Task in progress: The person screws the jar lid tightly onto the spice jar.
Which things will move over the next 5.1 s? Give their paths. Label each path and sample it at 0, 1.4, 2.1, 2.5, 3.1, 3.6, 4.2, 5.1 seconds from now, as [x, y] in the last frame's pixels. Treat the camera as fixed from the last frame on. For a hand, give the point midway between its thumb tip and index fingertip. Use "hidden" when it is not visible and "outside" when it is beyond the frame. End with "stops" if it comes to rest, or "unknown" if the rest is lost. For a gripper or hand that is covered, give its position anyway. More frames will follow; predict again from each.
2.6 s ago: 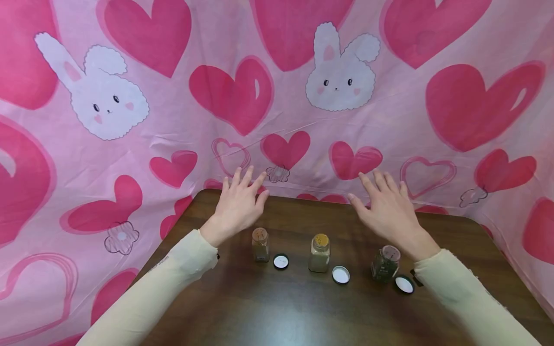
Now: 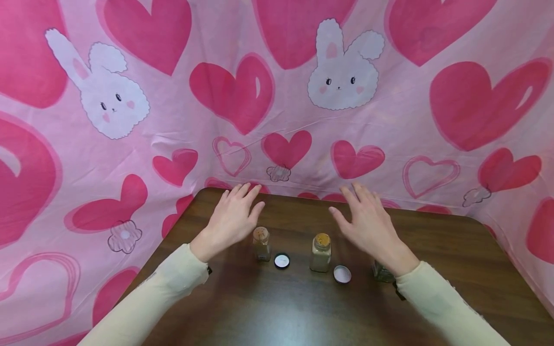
left hand: [261, 197] [255, 206] [254, 210] [253, 214] [251, 223] [249, 231] [250, 236] [253, 246]
right hand: [338, 201] [326, 211] [317, 215] [312, 218] [307, 222] [299, 226] [294, 231] [285, 246]

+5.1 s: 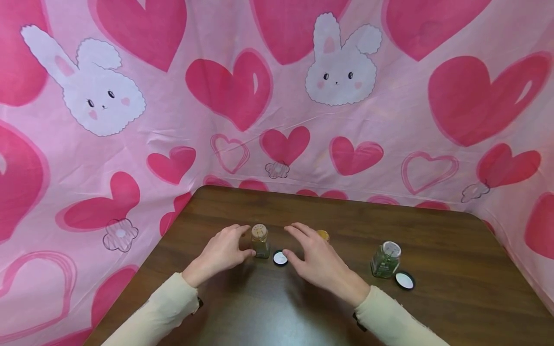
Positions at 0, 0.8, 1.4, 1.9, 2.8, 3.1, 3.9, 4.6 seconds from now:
left hand: [251, 243] [251, 247] [253, 249] [255, 251] stops
right hand: [283, 243] [277, 251] [276, 257] [276, 258] [276, 260] stops

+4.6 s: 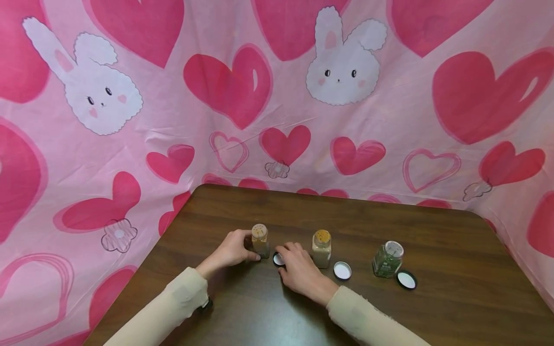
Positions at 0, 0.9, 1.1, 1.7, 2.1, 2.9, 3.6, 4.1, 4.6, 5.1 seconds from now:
small black jar lid with white liner: [279, 259] [277, 260] [277, 260] [278, 260] [280, 260] [280, 247] [279, 246] [278, 244] stops
right hand: [277, 263] [276, 263] [276, 263] [275, 261] [277, 257] [275, 244] stops

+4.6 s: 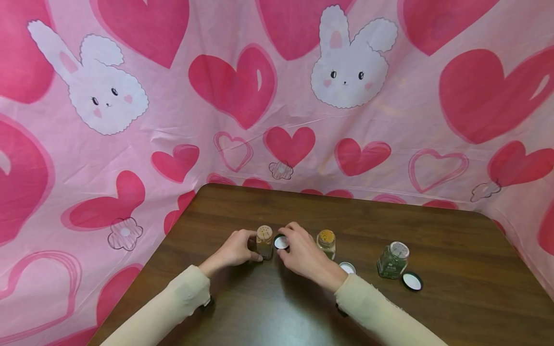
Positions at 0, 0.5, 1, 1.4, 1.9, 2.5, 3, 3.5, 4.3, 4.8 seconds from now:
small black jar lid with white liner: [281, 242] [280, 242] [280, 240] [280, 238] [279, 236] [277, 234] [276, 233] [274, 232] stops
right hand: [277, 244] [276, 244] [275, 240] [274, 238] [273, 235] [269, 233] [268, 235] [267, 236] [265, 236] [262, 236]

